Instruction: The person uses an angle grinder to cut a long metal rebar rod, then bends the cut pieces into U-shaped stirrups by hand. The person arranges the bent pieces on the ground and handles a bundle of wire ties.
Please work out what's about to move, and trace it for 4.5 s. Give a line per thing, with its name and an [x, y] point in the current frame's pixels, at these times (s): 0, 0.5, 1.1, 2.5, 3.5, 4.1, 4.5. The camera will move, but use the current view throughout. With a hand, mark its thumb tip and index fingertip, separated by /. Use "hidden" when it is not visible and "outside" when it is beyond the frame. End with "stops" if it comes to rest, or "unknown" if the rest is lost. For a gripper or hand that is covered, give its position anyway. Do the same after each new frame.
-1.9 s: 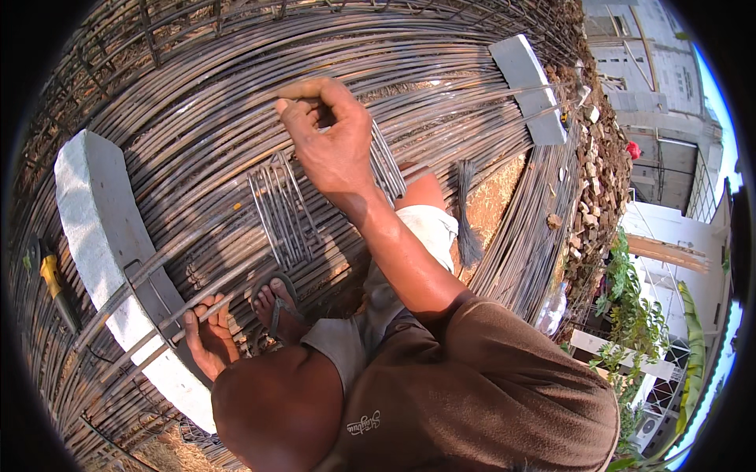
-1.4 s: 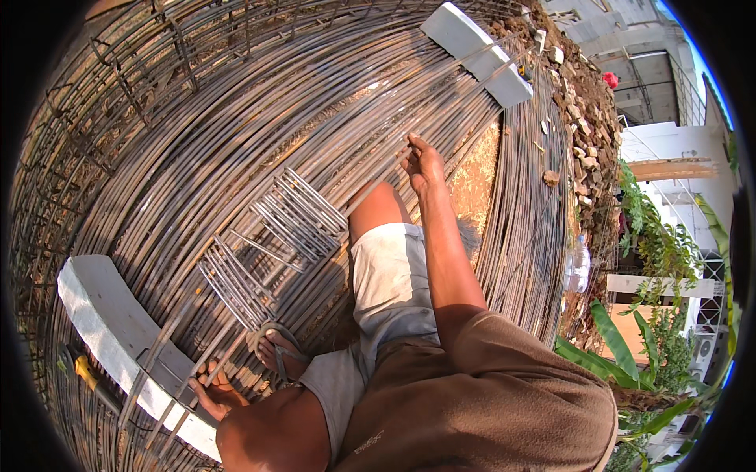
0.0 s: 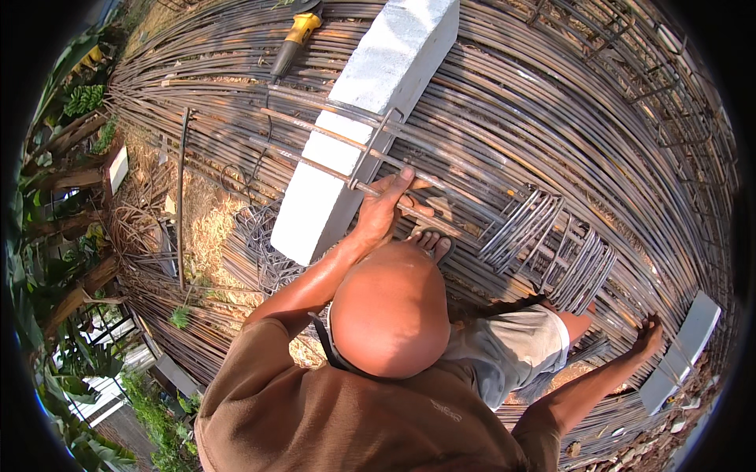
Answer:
bunch of steel stirrups: [581, 269] [581, 269] [581, 269] [591, 247] [590, 252] [640, 312] [639, 309]
single steel stirrup: hidden hidden hidden [513, 207] [478, 197] stops
left hand: [408, 168]/[424, 183] [394, 174]/[418, 196] [408, 187]/[422, 203] [487, 221]/[483, 213] [459, 229]/[454, 217] [457, 241]/[461, 229] [462, 241]/[459, 231]
right hand: [660, 320]/[657, 317] [504, 164]/[512, 162] [487, 158]/[492, 154] [563, 255]/[572, 250] [562, 265]/[574, 263] [622, 324]/[633, 328] [621, 322]/[628, 324]

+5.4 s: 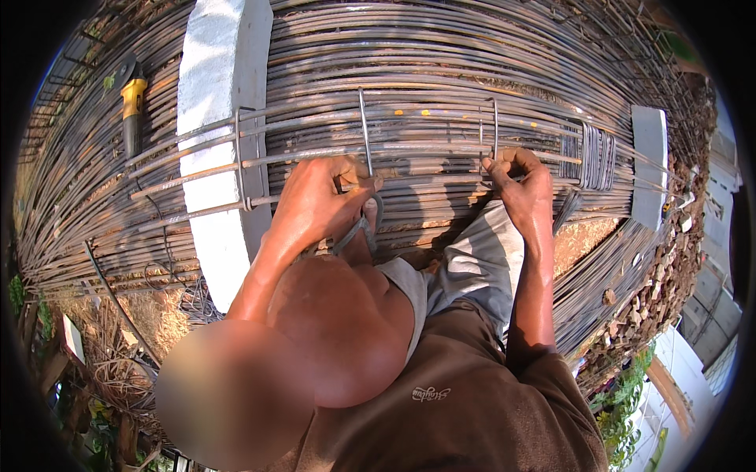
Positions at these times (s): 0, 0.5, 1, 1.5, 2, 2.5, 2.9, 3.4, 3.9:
bunch of steel stirrups: [597, 158] [597, 158] [597, 158] [594, 157] [587, 149] [620, 156] [620, 162] stops
single steel stirrup: [366, 136] [357, 137] [346, 136] [338, 133] stops
single steel stirrup: hidden hidden [575, 145] [571, 157] [571, 157] [573, 151] [566, 152] [556, 147] [559, 148]
bundle of wire ties: [567, 209] [567, 209] [567, 209] [567, 209] [567, 209] [567, 209] [556, 231] [543, 228] [575, 256]
left hand: [372, 185]/[357, 185] [378, 196]/[361, 188] [368, 193]/[341, 177] [550, 211]/[554, 180] [557, 193]/[538, 161] [564, 188]/[540, 160] [559, 189]/[536, 163] [554, 190]/[526, 157] [555, 186]/[538, 160]
right hand: [488, 161]/[497, 164] [549, 154]/[559, 157] [568, 163]/[572, 162] [585, 161]/[600, 153] [578, 160]/[592, 149] [620, 169]/[631, 163] [558, 228]/[568, 223] [538, 227]/[548, 222] [569, 263]/[578, 253]

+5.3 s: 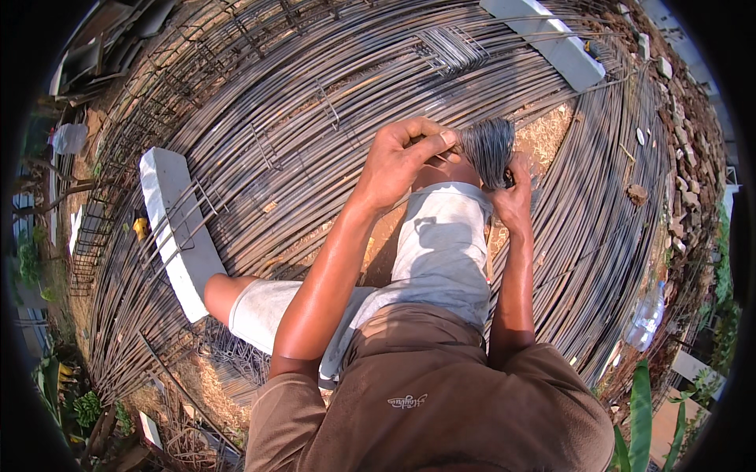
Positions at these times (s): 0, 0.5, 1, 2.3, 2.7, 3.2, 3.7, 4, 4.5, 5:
bundle of wire ties: [496, 163] [495, 169] [492, 169] [568, 152] [527, 184] stops
thin strands of tie wire: hidden hidden [462, 152] hidden [94, 221] [367, 153] [425, 204] [382, 156] hidden hidden
left hand: [452, 135]/[453, 143] [459, 160]/[456, 151] [459, 156]/[457, 146] unknown
right hand: [485, 184]/[493, 160] [485, 189]/[491, 163] [480, 190]/[484, 164] [553, 180]/[571, 160] [482, 137]/[478, 121] [456, 106]/[412, 118] [559, 133]/[533, 118] [443, 124]/[411, 138] outside/[601, 128] unknown

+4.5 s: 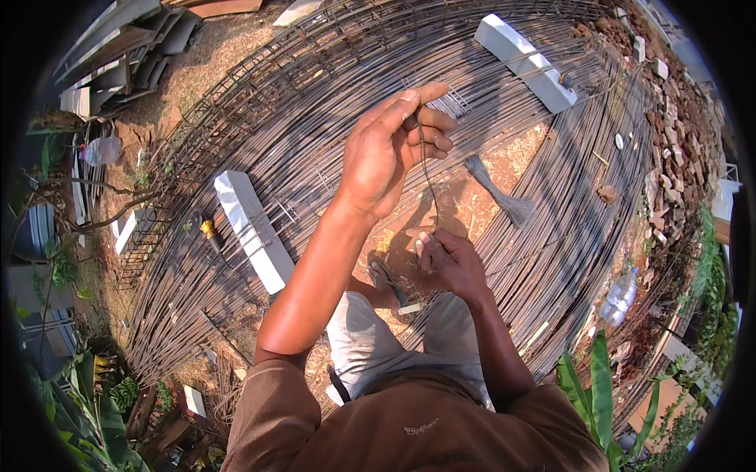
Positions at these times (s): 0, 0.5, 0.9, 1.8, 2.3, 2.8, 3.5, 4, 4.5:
thin strands of tie wire: [428, 177] [627, 301] [629, 273] [691, 119] [713, 138] [689, 117] [672, 140] [659, 154] hidden
metal tying pliers: hidden hidden hidden [593, 87] [593, 87] [593, 87] [596, 88] [592, 91] [648, 87]
left hand: [408, 88]/[445, 100] [668, 142]/[668, 239] [636, 164]/[645, 203] [686, 93]/[682, 96] [711, 122]/[709, 126] [692, 111]/[691, 115] [599, 89]/[594, 87] [595, 91]/[591, 90] [651, 86]/[648, 84]
right hand: [423, 239]/[427, 256] [602, 327]/[587, 305] [627, 289]/[612, 282] [700, 144]/[695, 140] [717, 146]/[713, 144] [693, 121]/[689, 121] [663, 160]/[660, 162] [661, 152]/[658, 154] [679, 106]/[675, 106]

